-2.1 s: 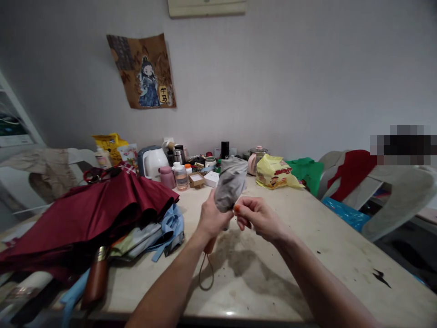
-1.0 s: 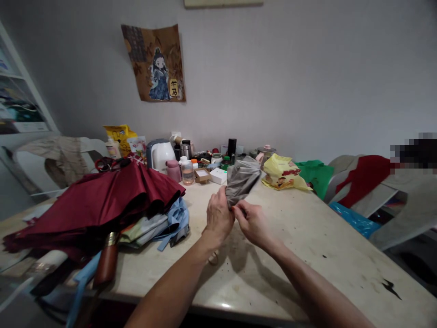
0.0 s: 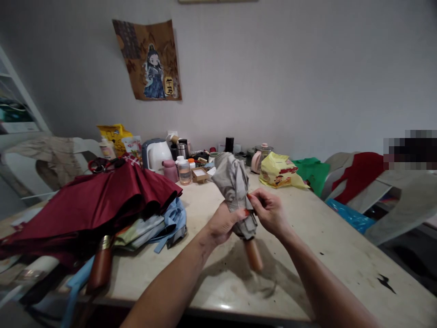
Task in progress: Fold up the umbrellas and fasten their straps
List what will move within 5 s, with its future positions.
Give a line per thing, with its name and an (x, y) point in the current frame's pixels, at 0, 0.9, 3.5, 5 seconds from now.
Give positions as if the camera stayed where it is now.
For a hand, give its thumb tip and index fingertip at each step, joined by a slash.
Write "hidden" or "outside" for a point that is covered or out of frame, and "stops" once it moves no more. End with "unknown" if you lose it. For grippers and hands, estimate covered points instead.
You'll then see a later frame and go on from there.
grey umbrella with wooden handle: (237, 198) (233, 191) hidden (349, 253)
left hand: (253, 212)/(248, 206) (244, 211)/(236, 199) (239, 215)/(254, 194) (217, 229)/(233, 223)
right hand: (248, 196)/(251, 205) (247, 200)/(258, 212) unknown

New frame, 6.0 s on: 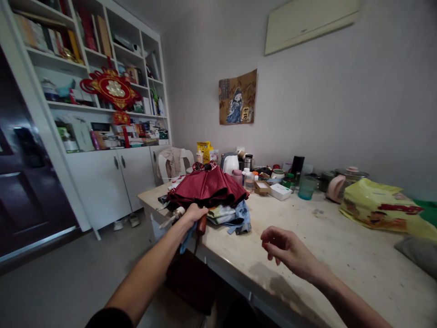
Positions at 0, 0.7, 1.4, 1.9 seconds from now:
maroon umbrella with brown handle: (208, 188) (298, 128) (336, 196) (347, 219)
left hand: (206, 209)/(203, 209) (274, 146)/(271, 146) (312, 151)/(311, 149) (345, 153)/(353, 161)
right hand: (262, 244)/(262, 244) (290, 222)/(287, 218) (400, 193)/(395, 199) (331, 180)/(331, 168)

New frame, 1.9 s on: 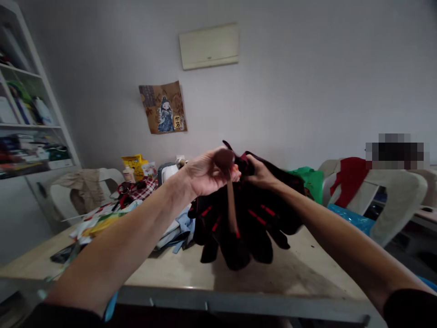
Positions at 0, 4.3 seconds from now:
maroon umbrella with brown handle: (244, 200) (224, 152)
left hand: (233, 154)/(236, 159) (232, 173)/(230, 179)
right hand: (239, 173)/(238, 164) (225, 220)/(227, 207)

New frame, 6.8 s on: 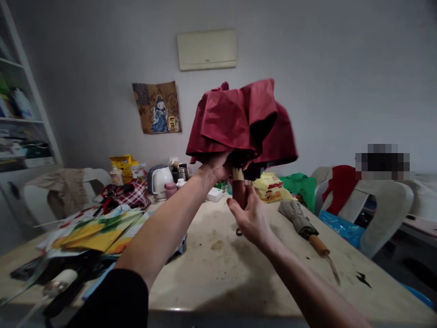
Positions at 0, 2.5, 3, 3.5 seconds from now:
maroon umbrella with brown handle: (239, 128) hidden (228, 188) (203, 186)

